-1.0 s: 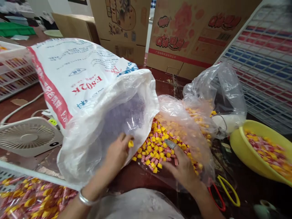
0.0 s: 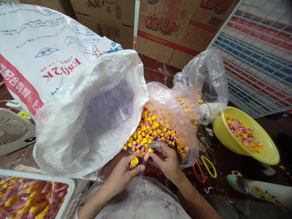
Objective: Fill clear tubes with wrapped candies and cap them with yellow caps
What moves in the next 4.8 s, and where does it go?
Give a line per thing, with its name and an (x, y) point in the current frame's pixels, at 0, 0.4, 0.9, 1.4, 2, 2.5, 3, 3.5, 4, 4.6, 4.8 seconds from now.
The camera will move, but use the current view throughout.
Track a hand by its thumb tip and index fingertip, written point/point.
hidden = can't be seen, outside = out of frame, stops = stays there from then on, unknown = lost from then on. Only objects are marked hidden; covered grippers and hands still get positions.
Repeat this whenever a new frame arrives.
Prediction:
pink candy with yellow cap: (134, 162) (133, 154) (117, 128) (122, 150) (126, 153) hidden hidden hidden hidden hidden hidden
pink candy with yellow cap: (148, 154) (140, 154) (135, 151) (130, 148) (133, 152) hidden hidden hidden hidden hidden hidden
pink candy with yellow cap: hidden hidden hidden (153, 150) (140, 161) hidden hidden hidden hidden hidden hidden
pink candy with yellow cap: hidden hidden hidden hidden hidden hidden hidden hidden (132, 150) (125, 149) (113, 137)
clear plastic tube: (131, 166) (132, 160) hidden hidden (126, 158) hidden hidden hidden hidden hidden hidden
clear plastic tube: hidden hidden hidden (133, 162) (139, 167) hidden hidden hidden hidden hidden hidden
left hand: (146, 165)/(146, 162) (148, 160)/(147, 159) (112, 124)/(116, 127) (137, 156)/(132, 158) (142, 156)/(144, 154) unknown
right hand: (151, 153)/(150, 148) (133, 172)/(138, 152) (156, 153)/(156, 154) (160, 146)/(157, 149) (132, 176)/(138, 152) (164, 149)/(159, 147) (158, 143)/(159, 144) (151, 148)/(156, 152) (136, 149)/(133, 145) (134, 168)/(137, 140) (155, 145)/(154, 146)

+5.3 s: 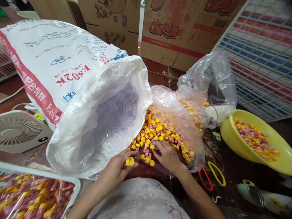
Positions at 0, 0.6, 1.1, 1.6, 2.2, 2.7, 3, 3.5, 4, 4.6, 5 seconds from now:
pink candy with yellow cap: (130, 162) (133, 154) (120, 132) (120, 147) (128, 155) hidden hidden hidden hidden hidden hidden
pink candy with yellow cap: hidden (142, 153) (134, 148) (126, 143) (135, 152) hidden hidden hidden hidden hidden hidden
pink candy with yellow cap: hidden hidden hidden hidden hidden hidden hidden (160, 146) (143, 149) (129, 135) (131, 121)
left hand: (137, 162)/(139, 155) (145, 157)/(145, 159) (116, 131)/(121, 129) (131, 147)/(131, 143) (144, 156)/(144, 155) unknown
right hand: (154, 148)/(155, 150) (136, 170)/(142, 155) (162, 144)/(161, 142) (153, 144)/(153, 144) (133, 173)/(140, 152) (155, 153)/(155, 155) (144, 159)/(143, 157) (159, 148)/(159, 148) (144, 145)/(144, 142) (141, 159)/(148, 135) (163, 143)/(162, 144)

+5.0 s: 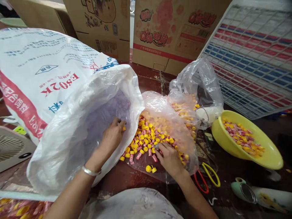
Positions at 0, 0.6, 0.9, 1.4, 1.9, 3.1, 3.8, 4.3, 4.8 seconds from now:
pink candy with yellow cap: (124, 128) (125, 174) (127, 173) (122, 165) (113, 148) (118, 175) (87, 196) hidden hidden
pink candy with yellow cap: hidden hidden (139, 157) (131, 161) hidden (125, 171) (99, 188) hidden hidden
pink candy with yellow cap: hidden hidden hidden hidden hidden (137, 157) (108, 184) hidden hidden
clear plastic tube: hidden hidden hidden hidden hidden (130, 179) (107, 191) hidden hidden
left hand: (124, 129)/(126, 125) (131, 173)/(132, 167) (132, 173)/(134, 167) (133, 164)/(133, 164) (113, 148)/(112, 147) (134, 180)/(131, 179) (106, 197)/(106, 190) unknown
right hand: (157, 149)/(157, 150) (140, 154)/(143, 151) (140, 155)/(142, 156) (123, 185)/(128, 162) (137, 153)/(135, 154) (137, 156)/(135, 151) (121, 204)/(122, 170) (160, 152)/(158, 155) (164, 161)/(165, 160)

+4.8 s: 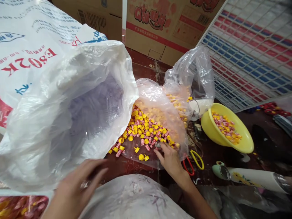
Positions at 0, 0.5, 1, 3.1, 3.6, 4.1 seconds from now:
left hand: (116, 166)/(118, 157) (142, 156)/(144, 143) (141, 157)/(144, 145) unknown
right hand: (156, 150)/(157, 150) (154, 160)/(154, 150) (152, 160)/(151, 146) unknown

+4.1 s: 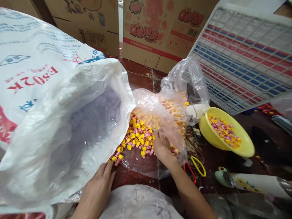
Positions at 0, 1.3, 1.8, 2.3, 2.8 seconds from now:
white woven sack with printed lettering: (55, 100) (55, 100) (45, 104) (48, 103) (48, 103)
pink candy with yellow cap: hidden hidden (99, 183) (99, 183) (111, 182)
left hand: (111, 171)/(113, 161) (117, 141)/(113, 133) (100, 132)/(103, 133) (101, 159)/(111, 151) (104, 182)/(112, 175)
right hand: (158, 140)/(153, 136) (130, 139)/(127, 137) (106, 146)/(109, 139) (134, 145)/(134, 141) (125, 157)/(123, 155)

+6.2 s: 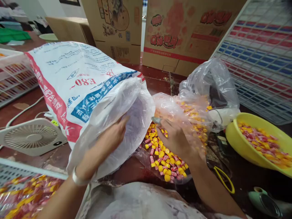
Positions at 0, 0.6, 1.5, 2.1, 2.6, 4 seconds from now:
pink candy with yellow cap: hidden hidden (149, 173) (141, 159) (141, 169) (143, 163)
left hand: (124, 132)/(123, 126) (137, 170)/(138, 165) (146, 175)/(149, 171) (136, 154)/(141, 151) (151, 171)/(150, 165) (152, 168)/(151, 167)
right hand: (159, 127)/(156, 129) (154, 165)/(153, 168) (150, 175)/(157, 178) (162, 154)/(160, 152) (165, 149)/(166, 151) (153, 178)/(154, 155)

